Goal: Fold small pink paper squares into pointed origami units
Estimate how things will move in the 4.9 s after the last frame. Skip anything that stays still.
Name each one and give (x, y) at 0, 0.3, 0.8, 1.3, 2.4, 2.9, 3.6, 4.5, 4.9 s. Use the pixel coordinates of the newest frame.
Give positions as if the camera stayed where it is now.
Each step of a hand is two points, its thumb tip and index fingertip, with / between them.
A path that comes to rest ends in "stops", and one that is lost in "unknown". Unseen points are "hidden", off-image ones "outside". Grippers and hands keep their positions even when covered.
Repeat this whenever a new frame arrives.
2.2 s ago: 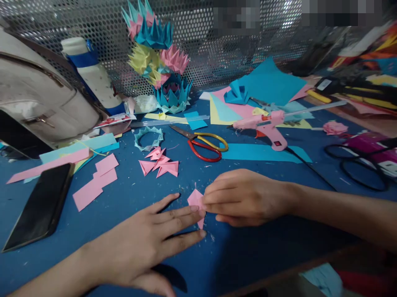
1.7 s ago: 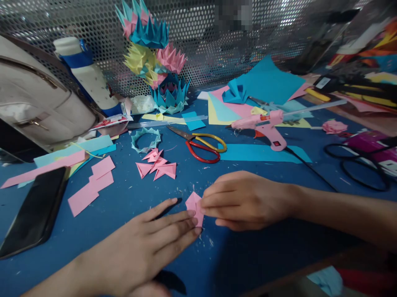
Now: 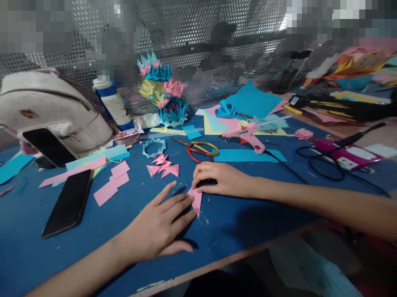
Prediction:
left hand: (194, 256)/(198, 210) (195, 262)/(202, 215) (199, 262)/(203, 212) (201, 264)/(203, 210) (201, 259)/(200, 209) (194, 245)/(201, 210) (183, 225)/(199, 203) (208, 264)/(210, 209) (208, 264)/(209, 208)
right hand: (197, 190)/(193, 190) (195, 194)/(194, 188) (190, 189)/(188, 193) (192, 197)/(190, 198) (201, 191)/(211, 193) (195, 192)/(190, 189) (198, 195)/(196, 198) (201, 194)/(202, 195) (199, 193)/(201, 193)

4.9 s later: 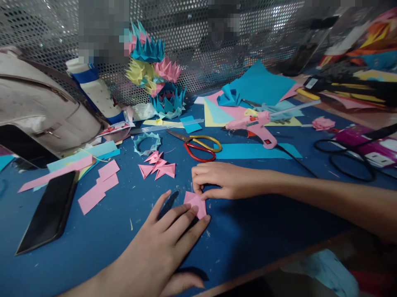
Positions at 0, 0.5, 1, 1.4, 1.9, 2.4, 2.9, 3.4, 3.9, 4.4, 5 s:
left hand: (209, 290)/(210, 218) (210, 293)/(210, 218) (209, 294)/(210, 221) outside/(212, 224) outside/(207, 218) outside/(207, 219) outside/(206, 224) outside/(208, 218) (205, 271)/(208, 218) (193, 233)/(207, 218) outside/(208, 218)
right hand: (199, 199)/(201, 198) (197, 199)/(201, 198) (197, 199)/(200, 197) (197, 199)/(200, 197) (198, 198)/(200, 198) (198, 198)/(200, 198) (198, 199)/(200, 197) (198, 199)/(201, 197) (205, 200)/(202, 199) (217, 212)/(206, 212) (207, 196)/(198, 195)

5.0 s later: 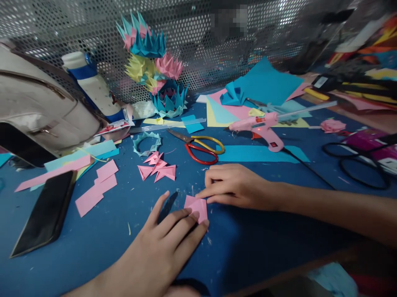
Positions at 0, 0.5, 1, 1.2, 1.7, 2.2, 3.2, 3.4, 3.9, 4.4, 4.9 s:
small folded pink paper: (197, 208) (197, 209) (196, 208) (196, 208) (197, 208) (197, 208) (207, 217) (203, 207) (202, 217) stops
left hand: outside/(209, 225) outside/(211, 226) outside/(210, 221) outside/(210, 221) outside/(210, 220) outside/(210, 220) (186, 226)/(191, 218) (195, 265)/(204, 235) outside/(208, 240) (208, 294)/(200, 230) (205, 288)/(194, 223)
right hand: (209, 202)/(198, 199) (198, 202)/(203, 201) (196, 202)/(201, 202) (201, 202)/(202, 202) (226, 222)/(210, 217) (217, 205)/(203, 201) (214, 202)/(220, 205) (214, 196)/(221, 202) (209, 214)/(213, 206) (205, 198)/(207, 200) (202, 204)/(201, 206)

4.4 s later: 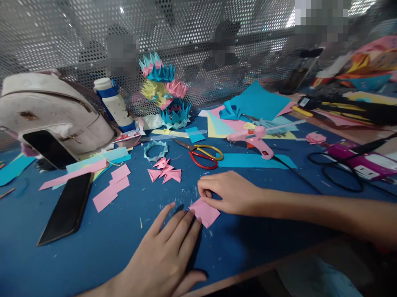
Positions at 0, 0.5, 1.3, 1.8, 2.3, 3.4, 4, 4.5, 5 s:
left hand: (211, 275)/(203, 224) (208, 271)/(198, 218) (209, 265)/(198, 218) (208, 267)/(199, 220) (208, 273)/(200, 218) (206, 266)/(200, 221) (205, 269)/(202, 220) (200, 256)/(205, 222) (198, 243)/(204, 221)
right hand: (207, 198)/(209, 200) (205, 200)/(204, 204) (209, 193)/(205, 201) (208, 198)/(206, 204) (207, 203)/(219, 205) (205, 211)/(214, 211) (209, 206)/(219, 205) (206, 201)/(210, 203) (204, 200)/(206, 203)

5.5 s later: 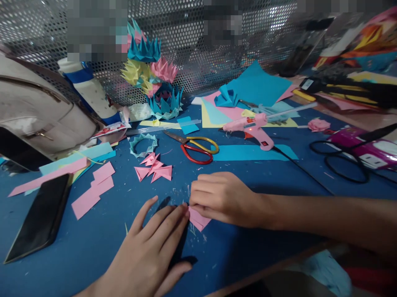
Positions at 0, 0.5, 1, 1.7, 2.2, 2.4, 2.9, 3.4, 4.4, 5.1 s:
left hand: (192, 258)/(192, 218) (198, 291)/(192, 217) (200, 279)/(194, 218) (196, 234)/(202, 229) (201, 217)/(199, 219) (196, 234)/(200, 226) (203, 285)/(196, 226) (205, 289)/(196, 220) (198, 225)/(201, 228) (195, 240)/(189, 225)
right hand: (193, 204)/(198, 206) (199, 205)/(206, 209) (213, 208)/(227, 207) (204, 204)/(207, 205) (202, 206)/(205, 207) (199, 207)/(204, 207) (200, 214)/(208, 210) (212, 210)/(210, 211) (206, 209)/(203, 217) (205, 219)/(203, 211)

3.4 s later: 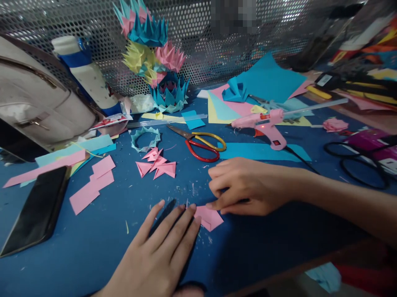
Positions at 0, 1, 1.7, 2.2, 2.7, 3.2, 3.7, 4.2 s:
small folded pink paper: (207, 217) (210, 225) (199, 218) (199, 218) (195, 217) (196, 215) stops
left hand: (210, 295)/(202, 222) (206, 229)/(208, 232) (202, 244)/(195, 227) (193, 226)/(195, 228) (185, 224)/(197, 225) (192, 223)/(197, 224) (192, 238)/(200, 224) (188, 241)/(199, 225)
right hand: (220, 212)/(216, 212) (214, 211)/(209, 219) (212, 222)/(209, 213) (205, 236)/(207, 217) (199, 216)/(200, 214) (204, 228)/(202, 221) (206, 217)/(205, 215) (202, 213)/(202, 212)

